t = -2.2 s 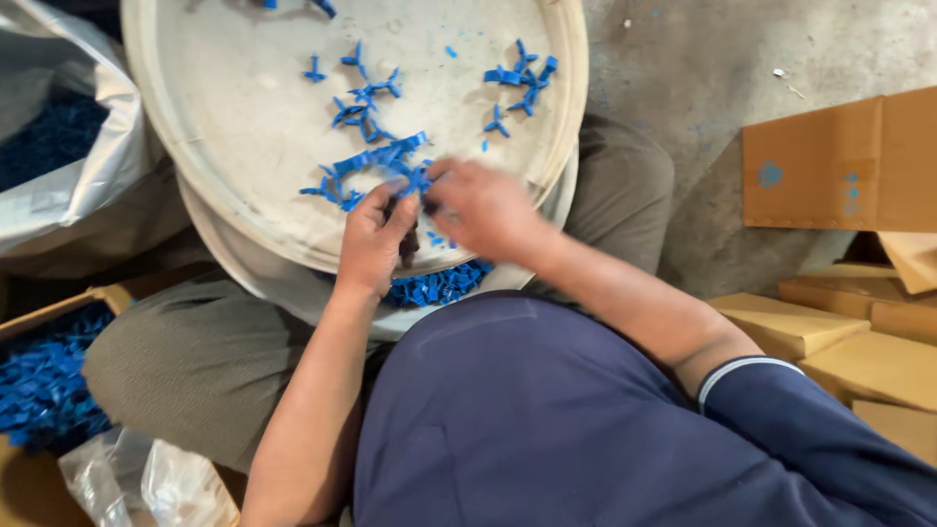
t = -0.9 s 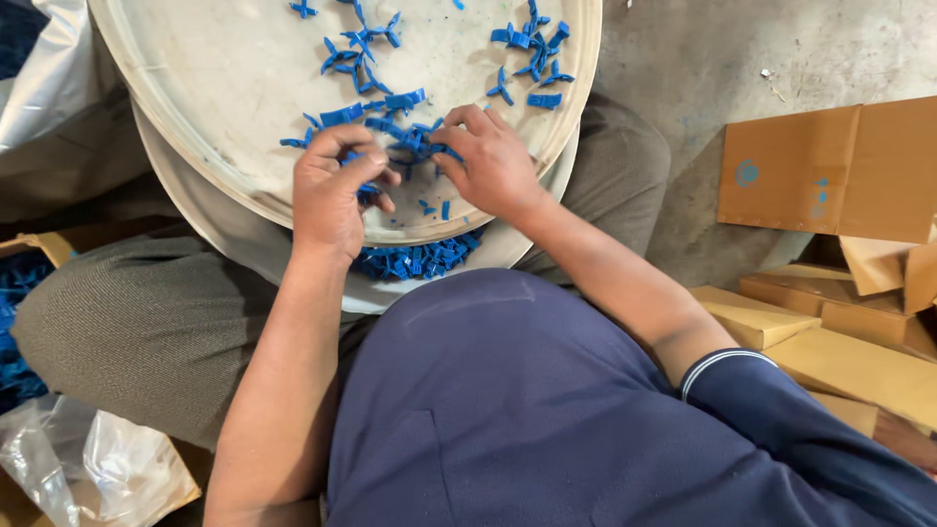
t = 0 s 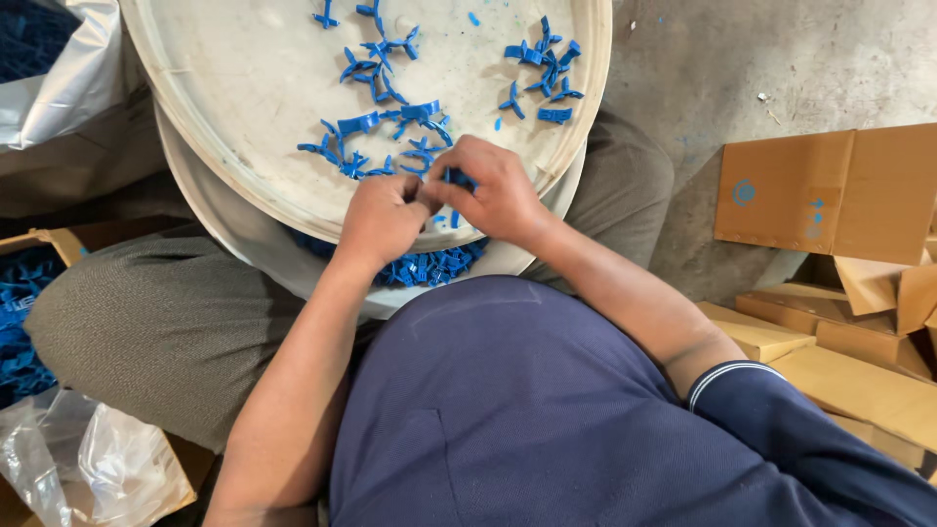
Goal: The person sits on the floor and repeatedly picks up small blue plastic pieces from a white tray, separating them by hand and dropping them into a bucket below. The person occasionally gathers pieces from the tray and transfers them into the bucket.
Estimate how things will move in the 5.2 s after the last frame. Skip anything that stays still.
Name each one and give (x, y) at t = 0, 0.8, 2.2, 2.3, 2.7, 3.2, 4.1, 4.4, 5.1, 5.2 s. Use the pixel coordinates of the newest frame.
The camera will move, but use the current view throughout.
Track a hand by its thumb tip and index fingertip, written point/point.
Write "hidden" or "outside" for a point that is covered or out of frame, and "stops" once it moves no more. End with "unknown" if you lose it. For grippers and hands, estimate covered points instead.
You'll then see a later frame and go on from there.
handful of blue plastic pieces: hidden (371, 175) (395, 196) (399, 190) (413, 166) (412, 172) (389, 175) (381, 176) (387, 152) (385, 164)
left hand: (441, 194)/(427, 209) (382, 146)/(377, 144) (410, 157)/(410, 165) (435, 175)/(434, 184) (435, 161)/(439, 172) (430, 179)/(435, 168) (459, 207)/(460, 224) (379, 147)/(391, 157) (411, 149)/(413, 161) (415, 161)/(414, 170)
right hand: (441, 182)/(444, 168) (442, 142)/(448, 118) (464, 160)/(474, 154) (462, 154)/(472, 150) (439, 161)/(443, 155) (439, 153)/(443, 149) (447, 170)/(446, 150) (482, 123)/(483, 89) (435, 183)/(426, 175) (432, 196)/(428, 188)

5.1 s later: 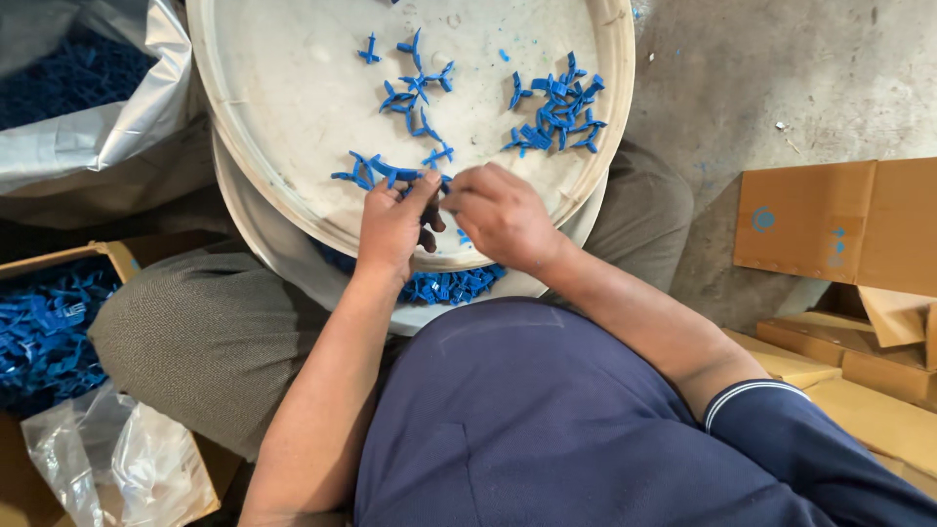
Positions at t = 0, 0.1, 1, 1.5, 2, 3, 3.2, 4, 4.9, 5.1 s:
handful of blue plastic pieces: (410, 181) (407, 192) (409, 211) (401, 191) (421, 203) (327, 186) (334, 178) (417, 186) (400, 200) (395, 204)
left hand: (432, 179)/(433, 190) (434, 190)/(433, 198) (419, 183)/(420, 188) (440, 191)/(426, 177) (433, 180)/(437, 191) (311, 140)/(307, 150) (335, 139)/(328, 145) (433, 172)/(438, 185) (450, 190)/(452, 215) (383, 161)/(407, 179)
right hand: (454, 212)/(447, 204) (451, 223)/(447, 216) (515, 133)/(524, 116) (435, 135)/(449, 139) (504, 126)/(508, 143) (422, 213)/(425, 188) (458, 199)/(463, 177) (440, 202)/(447, 183) (469, 153)/(483, 141) (520, 158)/(529, 136)

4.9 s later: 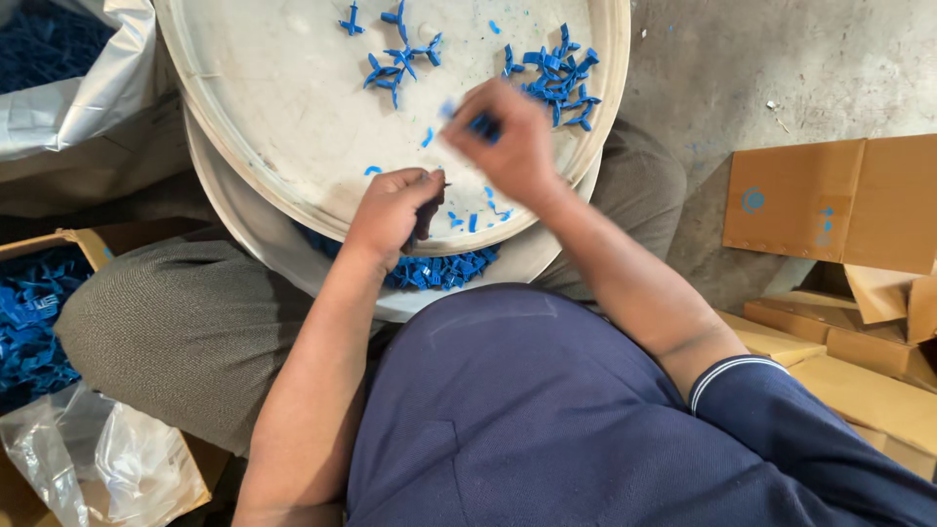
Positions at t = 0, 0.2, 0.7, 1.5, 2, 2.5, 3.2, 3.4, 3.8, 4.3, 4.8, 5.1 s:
small blue T-shaped plastic piece: (351, 23) (351, 23) (351, 23) (351, 23) (351, 23) (351, 23) (351, 23) (351, 23) (347, 44) hidden hidden hidden
handful of blue plastic pieces: (380, 184) (375, 188) (369, 183) (372, 187) (378, 196) (381, 170) (383, 185) (366, 190) (361, 187) (352, 174) outside hidden
left hand: (434, 172)/(437, 197) (360, 143)/(386, 162) (366, 150)/(360, 132) (352, 148)/(367, 147) (382, 152)/(374, 158) (417, 170)/(414, 182) (368, 151)/(370, 141) (347, 143)/(355, 133) (344, 147)/(342, 131) (315, 129)/(341, 130) outside outside
right hand: (451, 131)/(466, 118) (507, 136)/(515, 112) (430, 93)/(433, 73) (412, 118)/(425, 100) (441, 147)/(441, 134) (468, 167)/(460, 155) (398, 95)/(400, 80) (421, 118)/(422, 110) (365, 73)/(365, 36) (395, 181)/(385, 155) (537, 224)/(541, 217) (531, 229)/(533, 222)

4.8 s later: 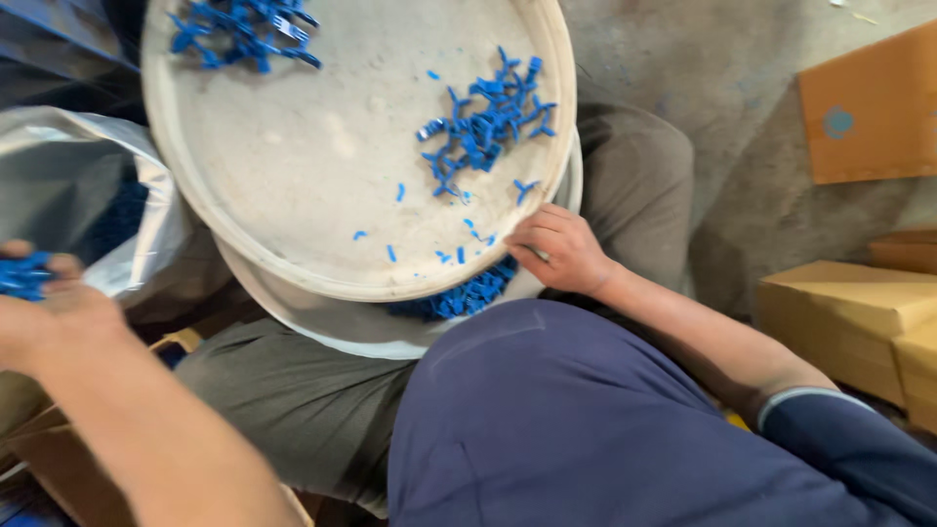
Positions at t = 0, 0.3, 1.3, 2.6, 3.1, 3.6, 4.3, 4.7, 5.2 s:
tangled cluster of blue plastic pieces: (242, 31) (242, 31) (275, 140) (260, 171) (294, 183) (278, 184) (301, 174) (307, 171) (302, 180)
handful of blue plastic pieces: hidden hidden hidden hidden (224, 159) hidden hidden (209, 179) (204, 173)
left hand: (38, 242)/(39, 249) (52, 215)/(11, 218) (252, 163)/(237, 154) (309, 159)/(316, 181) (203, 140)/(201, 134) (197, 133)/(210, 150) (279, 138)/(276, 162) (191, 144)/(195, 130) (199, 137)/(202, 131)
right hand: (514, 251)/(514, 244) (508, 257)/(507, 251) (345, 191)/(313, 149) (332, 126)/(332, 112) (367, 204)/(359, 187) (377, 184)/(371, 155) (355, 186)/(362, 175) (343, 171)/(344, 143) (341, 174)/(310, 144)

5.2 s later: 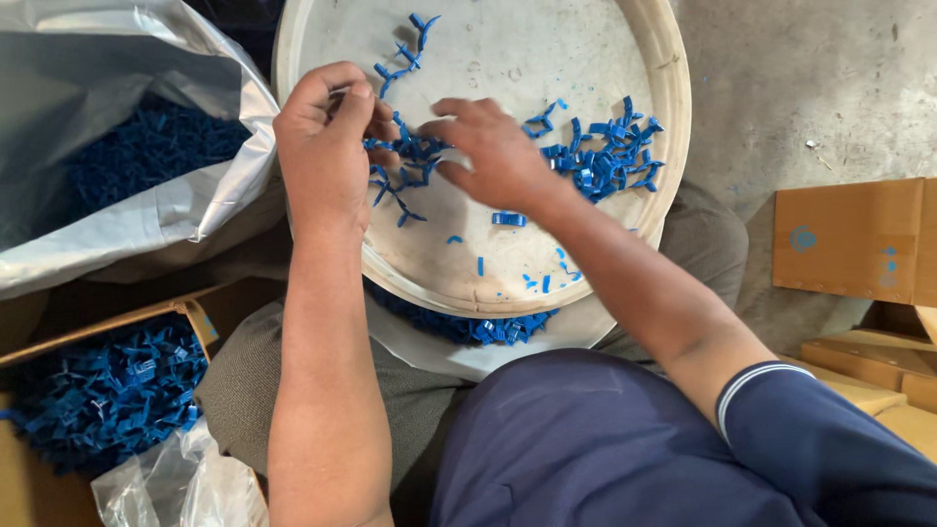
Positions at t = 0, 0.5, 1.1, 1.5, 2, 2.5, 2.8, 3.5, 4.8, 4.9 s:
tangled cluster of blue plastic pieces: (410, 158) (415, 148) (417, 195) (417, 195) (417, 195) (417, 195) hidden hidden hidden hidden
handful of blue plastic pieces: (356, 121) (347, 112) (352, 112) (355, 112) (360, 112) (360, 132) (376, 130) (402, 126) (385, 116) (369, 111)
left hand: (367, 83)/(372, 78) (382, 90)/(372, 91) (442, 146)/(416, 124) (424, 114)/(425, 133) (385, 81)/(381, 111) (362, 98)/(356, 78) (465, 185)/(433, 168) (431, 113)/(417, 119) (430, 113)/(424, 126) (419, 126)/(409, 135)
right hand: (450, 164)/(436, 126) (451, 169)/(448, 132) (470, 160)/(468, 135) (459, 112)/(462, 97) (480, 148)/(491, 129) (435, 175)/(432, 159) (454, 147)/(458, 129) (435, 162)/(433, 158) (439, 152)/(455, 146) (442, 157)/(451, 151)

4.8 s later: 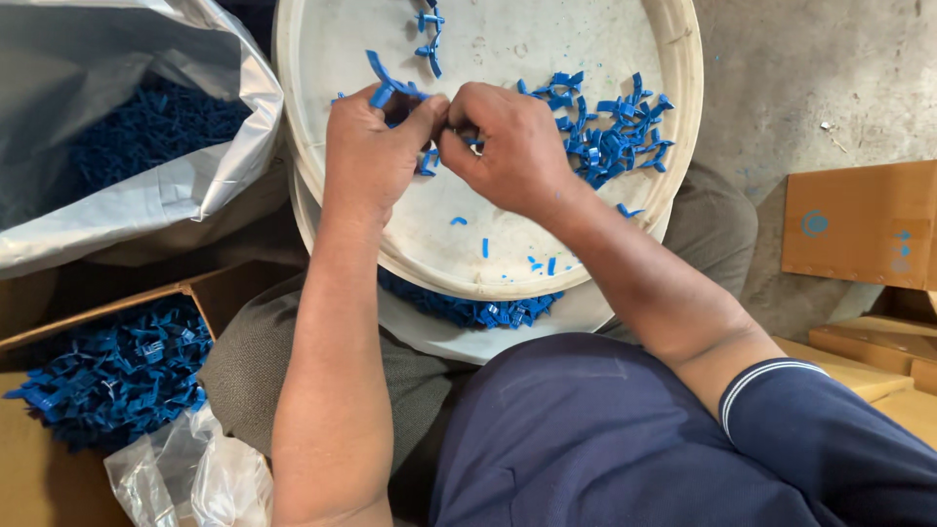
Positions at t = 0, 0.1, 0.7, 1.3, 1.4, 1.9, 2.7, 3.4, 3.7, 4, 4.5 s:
handful of blue plastic pieces: (392, 97) (376, 92) (360, 121) (343, 117) (344, 120) (369, 90) (353, 99) (341, 106) (347, 120) (353, 133) (390, 122)
chain of blue plastic pieces: (430, 32) (430, 32) (430, 32) (430, 32) (430, 32) (430, 32) (430, 32) (430, 32) (430, 32) (430, 22) (379, 91)
left hand: (439, 93)/(433, 107) (428, 107)/(418, 117) (370, 67)/(374, 80) (313, 42)/(322, 77) (308, 42)/(325, 77) (408, 76)/(397, 116) (340, 66)/(347, 87) (382, 74)/(375, 102) (418, 123)/(404, 138) (346, 77)/(351, 79) (425, 105)/(420, 130)
right hand: (448, 134)/(465, 128) (451, 139)/(461, 133) (485, 130)/(493, 120) (443, 175)/(440, 152) (434, 146)/(426, 119) (432, 123)/(438, 106) (455, 134)/(460, 112) (414, 121)/(424, 113) (453, 168)/(467, 159) (435, 88)/(440, 55) (443, 165)/(428, 152)

